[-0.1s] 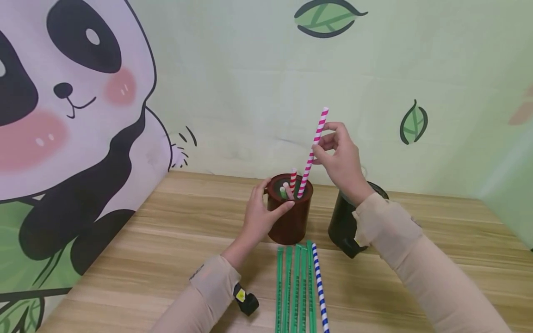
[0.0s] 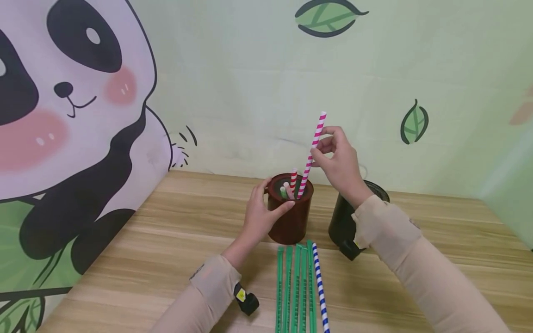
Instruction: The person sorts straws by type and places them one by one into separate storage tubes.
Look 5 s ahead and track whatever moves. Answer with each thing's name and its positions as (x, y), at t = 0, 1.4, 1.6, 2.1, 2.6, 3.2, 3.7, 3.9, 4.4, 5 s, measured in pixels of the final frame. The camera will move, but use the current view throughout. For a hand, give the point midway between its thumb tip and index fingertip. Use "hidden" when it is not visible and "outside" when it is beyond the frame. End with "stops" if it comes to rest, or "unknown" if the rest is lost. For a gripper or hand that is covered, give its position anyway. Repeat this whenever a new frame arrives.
pink and white striped straw: (312, 154) (288, 182) (287, 184) (286, 189) stops
right hand: (307, 144) (284, 187) (284, 189) (289, 184) (300, 184) (306, 207) (310, 222) (312, 226) (312, 235) (311, 248)

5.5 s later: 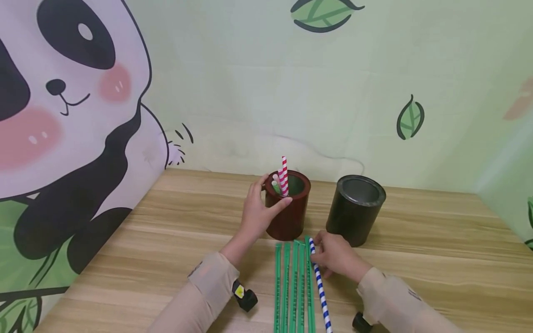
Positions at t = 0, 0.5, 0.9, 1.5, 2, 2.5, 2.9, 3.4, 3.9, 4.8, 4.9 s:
blue and white striped straw: (321, 287) (326, 286) (332, 283) (338, 262) (337, 230) (325, 183) (318, 152) (309, 154) (301, 171) (286, 178) (286, 179)
right hand: (305, 245) (305, 245) (308, 239) (315, 216) (318, 189) (318, 153) (317, 129) (310, 133) (298, 151) (282, 179) (281, 181)

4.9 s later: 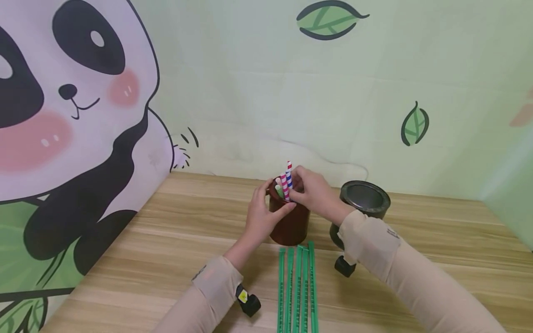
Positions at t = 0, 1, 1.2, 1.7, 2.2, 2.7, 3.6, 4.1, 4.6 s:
left hand: (279, 189) (279, 187) (276, 184) (288, 193) (302, 231) (291, 250) (280, 263) (277, 263) (275, 263)
right hand: (285, 185) (294, 182) (299, 181) (319, 180) (349, 181) (369, 184) (363, 195) stops

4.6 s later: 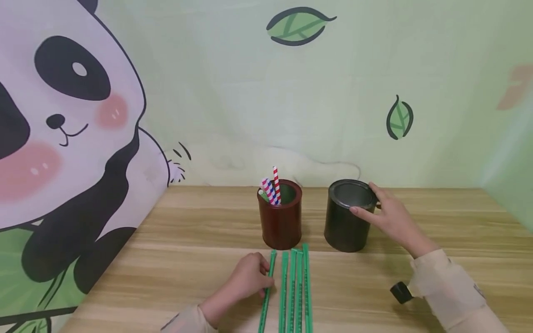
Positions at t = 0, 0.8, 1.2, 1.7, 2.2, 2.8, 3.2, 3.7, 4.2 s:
green wrapped straw: (267, 294) (263, 284) (276, 273) (296, 236) (309, 184) (320, 164) (331, 175) (337, 187) (339, 192)
left hand: (268, 268) (266, 254) (277, 236) (293, 202) (299, 163) (307, 155) (317, 163) (326, 176) (331, 188)

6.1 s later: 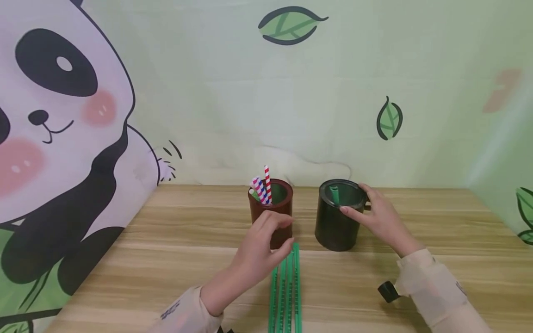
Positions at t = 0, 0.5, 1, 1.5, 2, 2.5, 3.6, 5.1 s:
green wrapped straw: (273, 296) (273, 296) (273, 296) (273, 296) (274, 298) (270, 296) (269, 284) (290, 198)
left hand: (289, 226) (280, 244) (273, 263) (272, 273) (272, 277) (270, 278) (266, 263) (285, 185)

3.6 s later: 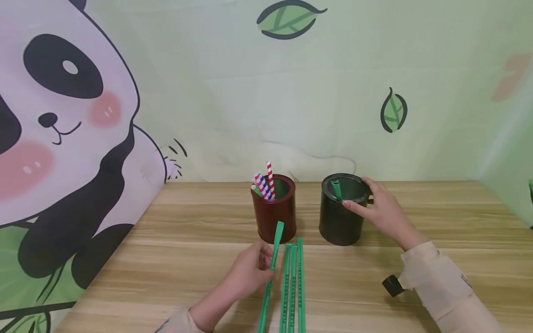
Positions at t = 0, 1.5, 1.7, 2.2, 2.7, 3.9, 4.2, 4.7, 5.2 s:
green wrapped straw: (270, 277) (291, 193) (291, 175) (298, 152) (322, 167) (341, 182) (346, 185) stops
left hand: (270, 257) (286, 181) (285, 167) (293, 151) (316, 162) (327, 184) (325, 186) (314, 201) (284, 232)

